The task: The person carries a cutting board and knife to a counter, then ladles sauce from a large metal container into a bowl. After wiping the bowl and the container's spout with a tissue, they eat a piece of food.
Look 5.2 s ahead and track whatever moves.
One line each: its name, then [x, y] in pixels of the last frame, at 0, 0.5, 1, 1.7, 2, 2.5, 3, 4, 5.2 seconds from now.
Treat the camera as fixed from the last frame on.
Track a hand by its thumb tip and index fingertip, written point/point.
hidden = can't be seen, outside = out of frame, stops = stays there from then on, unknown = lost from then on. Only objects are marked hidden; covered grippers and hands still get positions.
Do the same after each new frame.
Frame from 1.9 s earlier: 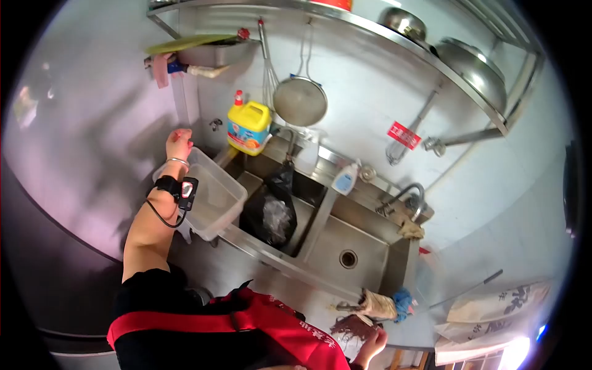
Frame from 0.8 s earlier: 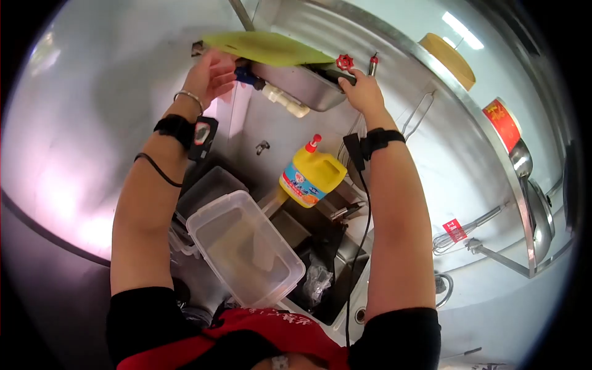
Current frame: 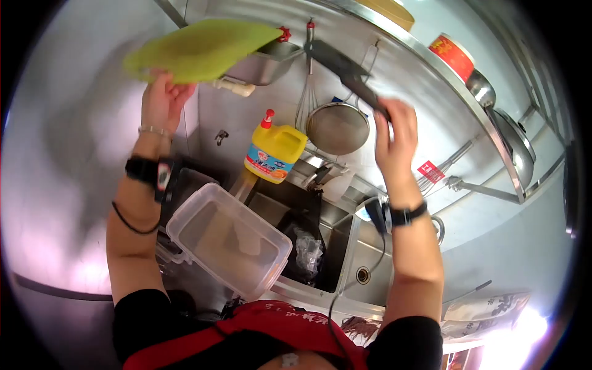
yellow-green cutting board: [204, 50] [385, 282] outside hidden hidden hidden outside hidden hidden
black kitchen knife: [348, 74] [414, 341] outside outside hidden hidden hidden hidden hidden
left hand: [167, 68]/[176, 63] [297, 319]/[302, 292] outside outside outside outside outside [458, 361]/[457, 360] [465, 369]/[464, 368]
right hand: [380, 111]/[383, 99] [416, 350]/[420, 345] outside outside unknown

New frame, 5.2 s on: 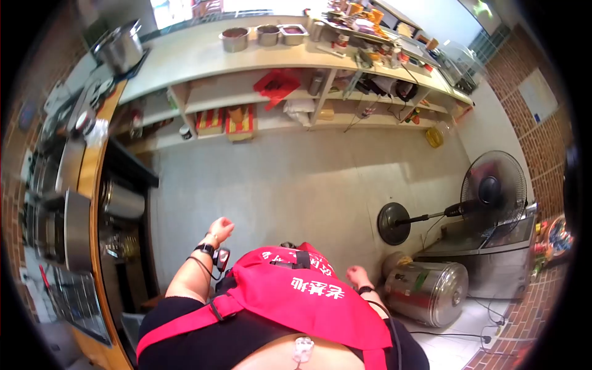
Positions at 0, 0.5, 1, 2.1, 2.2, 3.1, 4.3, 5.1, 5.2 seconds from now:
round steel bowl of dark sauce with spoon: [267, 35] [267, 35] [267, 35] [267, 35] [267, 35] [269, 34] [326, 36] [444, 84] [454, 88]
left hand: [233, 223]/[231, 223] [224, 191]/[222, 193] [302, 97]/[299, 98] [265, 45]/[265, 46] [260, 40]/[261, 41] [259, 39]/[262, 41] [312, 38]/[313, 39] [434, 80]/[435, 81] [444, 84]/[445, 85]
right hand: [347, 268]/[346, 268] [349, 178]/[349, 177] [377, 168]/[376, 169] [356, 104]/[356, 106] [355, 102]/[355, 105] [345, 88]/[346, 92] [385, 108]/[383, 110] [441, 157]/[440, 160] [443, 163]/[441, 165]

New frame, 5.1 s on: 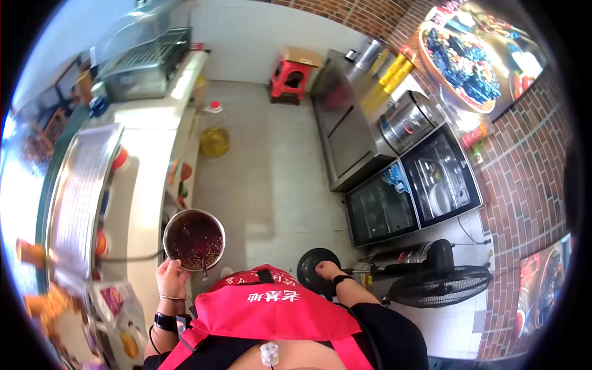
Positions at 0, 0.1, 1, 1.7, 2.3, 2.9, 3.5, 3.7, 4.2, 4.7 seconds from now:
round steel bowl of dark sauce with spoon: [194, 240] [206, 203] [282, 74] [324, 49] [343, 51] [356, 65] [362, 70] stops
left hand: [177, 259]/[179, 255] [186, 218]/[189, 215] [271, 75]/[272, 75] [316, 47]/[316, 47] [335, 48]/[335, 47] [350, 61]/[350, 61] [357, 61]/[356, 63] [354, 53]/[354, 54] [343, 50]/[342, 51] [352, 55]/[350, 50]
right hand: [316, 267]/[317, 267] [323, 263]/[323, 265] [325, 115]/[325, 116] [355, 87]/[356, 88] [359, 83]/[360, 84] [336, 105]/[336, 107] [375, 64]/[377, 65] [382, 45]/[383, 45] [378, 38]/[382, 40] [388, 40]/[391, 39]

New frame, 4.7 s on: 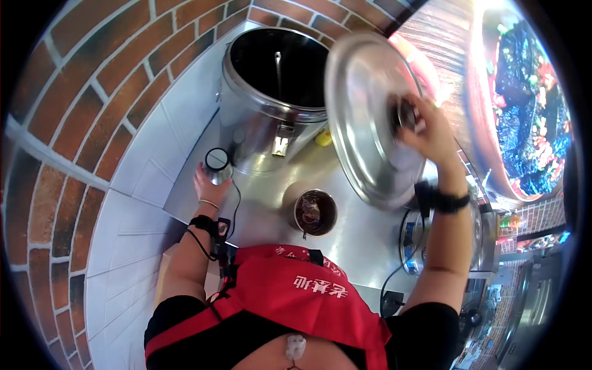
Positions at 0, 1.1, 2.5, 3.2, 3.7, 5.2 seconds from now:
large round steel lid: [375, 120] [361, 235] hidden hidden hidden hidden
steel food chopper motor with cord: [217, 166] [256, 230] [452, 355] [448, 363] [453, 359] [486, 287]
left hand: [228, 177]/[200, 160] [267, 244]/[254, 212] [456, 356]/[458, 353] [453, 363]/[453, 361] [460, 357]/[458, 358] [491, 285]/[489, 284]
right hand: [406, 129]/[407, 95] [366, 239]/[374, 231] outside outside [454, 362]/[452, 362] [489, 285]/[490, 282]

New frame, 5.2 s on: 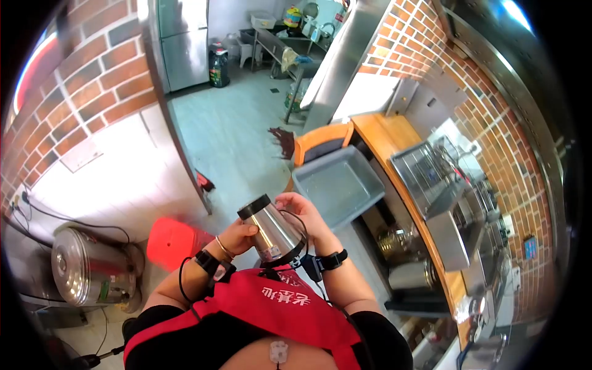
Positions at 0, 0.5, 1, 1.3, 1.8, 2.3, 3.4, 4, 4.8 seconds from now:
steel food chopper motor with cord: [272, 231] [257, 88] [224, 34] [193, 41] [165, 44] [124, 54] [90, 84] [29, 128] [35, 174]
left hand: [254, 226]/[269, 211] [245, 79]/[256, 82] [225, 33]/[218, 33] [199, 39]/[186, 39] [165, 37]/[160, 39] [123, 48]/[118, 54] [108, 54]/[102, 59] [116, 75]/[117, 75] [119, 78]/[120, 78]
right hand: [280, 213]/[278, 197] [257, 113]/[247, 116] [241, 82]/[240, 84] [225, 48]/[223, 50] [162, 41]/[162, 46] [126, 42]/[121, 58] [93, 73]/[88, 82] [32, 114]/[26, 124] [38, 160]/[31, 167]

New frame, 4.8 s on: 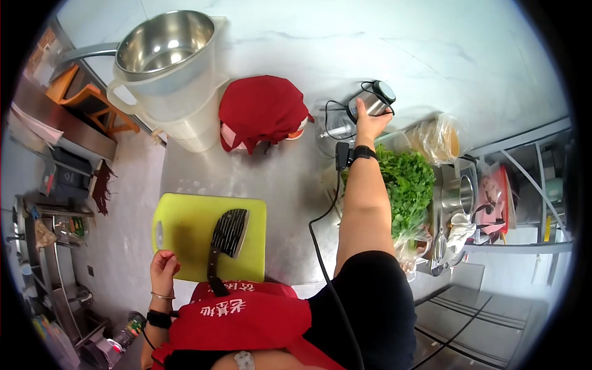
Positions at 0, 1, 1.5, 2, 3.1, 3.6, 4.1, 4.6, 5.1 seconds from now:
left hand: [173, 255]/[171, 254] [183, 252]/[181, 249] [184, 253]/[184, 250] [178, 259]/[177, 256] [69, 279]/[70, 277] [50, 220]/[50, 219] [59, 116]/[59, 116] [118, 33]/[118, 33] [160, 6]/[160, 7]
right hand: [358, 98]/[384, 105] [351, 114]/[388, 117] [354, 132]/[378, 133] [276, 170]/[282, 165] [101, 255]/[100, 250] [75, 164]/[77, 160] [97, 88]/[100, 86] [170, 52]/[171, 54] [222, 4]/[223, 6]

